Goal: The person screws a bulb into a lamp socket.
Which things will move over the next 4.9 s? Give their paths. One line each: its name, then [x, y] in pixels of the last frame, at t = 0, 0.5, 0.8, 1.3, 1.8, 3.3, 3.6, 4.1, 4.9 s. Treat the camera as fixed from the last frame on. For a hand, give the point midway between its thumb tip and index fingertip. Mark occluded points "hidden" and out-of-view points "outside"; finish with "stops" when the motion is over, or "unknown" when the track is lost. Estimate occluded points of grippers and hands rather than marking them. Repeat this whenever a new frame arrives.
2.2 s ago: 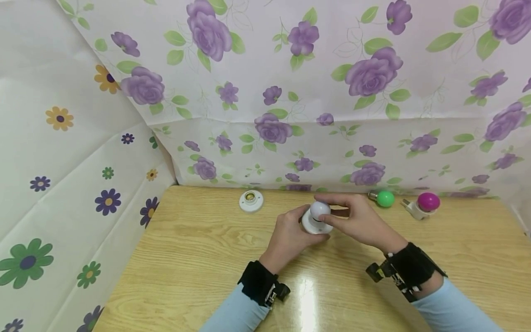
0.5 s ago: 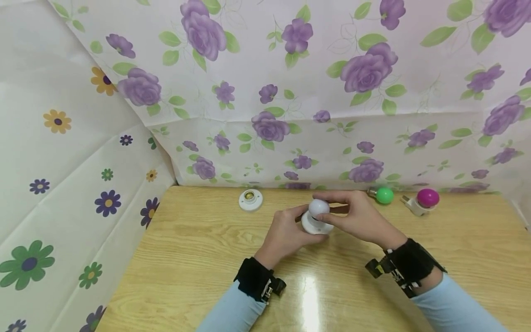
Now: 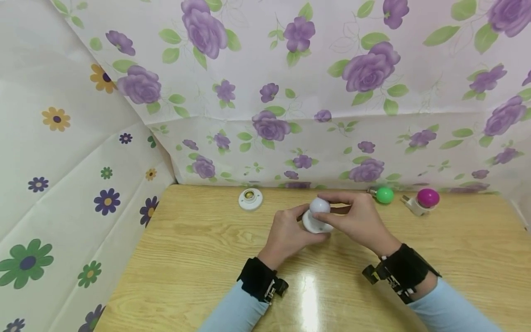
white light bulb: [319, 207] [320, 210] [319, 212] [318, 210] [316, 206] [312, 201] [308, 197] [315, 202] [319, 208]
white round lamp socket: [315, 222] [315, 224] [314, 226] [314, 223] [312, 219] [310, 215] [309, 211] [313, 215] [318, 221]
left hand: [319, 219] [316, 220] [316, 222] [316, 219] [314, 215] [307, 212] [305, 210] [308, 214] [311, 219]
right hand: [313, 206] [312, 208] [313, 212] [311, 208] [309, 205] [318, 203] [321, 206] [316, 214] [318, 221]

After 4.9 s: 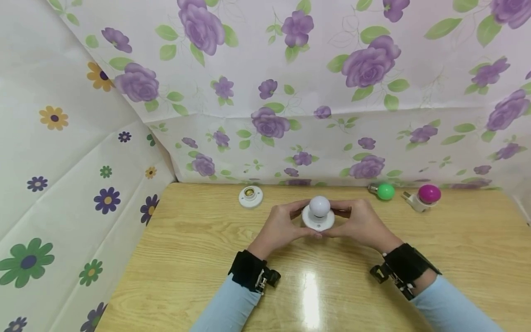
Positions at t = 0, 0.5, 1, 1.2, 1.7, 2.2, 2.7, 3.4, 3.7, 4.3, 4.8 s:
white light bulb: [319, 206] [337, 186] [343, 183] [344, 183] [341, 184] [346, 186] stops
white round lamp socket: [318, 219] [335, 199] [342, 196] stops
left hand: [311, 216] [296, 200] [292, 206] [292, 206] [293, 209] [294, 212] [283, 196] [252, 192] [251, 195] [252, 198] [259, 202]
right hand: [318, 218] [333, 200] [341, 197] [342, 198] [338, 200] [339, 201] [344, 198] [343, 205] [337, 210] [336, 209] [344, 202]

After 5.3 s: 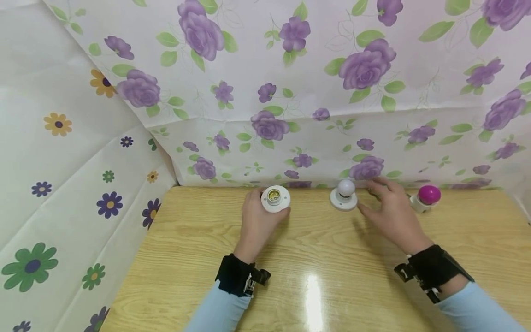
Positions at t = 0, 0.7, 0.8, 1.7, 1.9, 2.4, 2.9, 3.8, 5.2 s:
white round lamp socket: [275, 198] [296, 211] [296, 212] [298, 217] [298, 218] [301, 218] [304, 220] [311, 222] [309, 228]
green light bulb: [384, 192] [382, 193] [382, 193] [380, 195] [380, 197] [384, 208] [370, 208] [331, 204] [313, 217]
left hand: [274, 198] [293, 210] [294, 211] [295, 216] [296, 216] [299, 218] [302, 218] [309, 221] [313, 222]
right hand: [357, 195] [368, 193] [368, 193] [369, 195] [370, 198] [375, 206] [359, 206] [326, 204] [306, 218]

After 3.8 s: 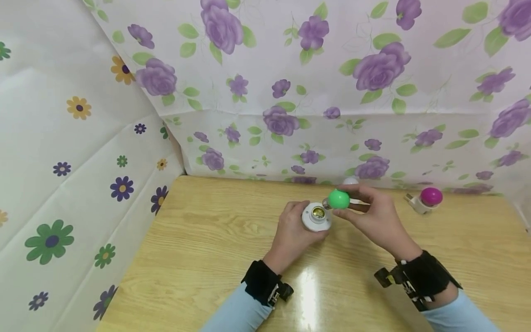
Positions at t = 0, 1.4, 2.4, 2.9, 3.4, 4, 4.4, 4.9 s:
green light bulb: [338, 200] [320, 211] stops
right hand: [332, 200] [313, 212] [313, 210] stops

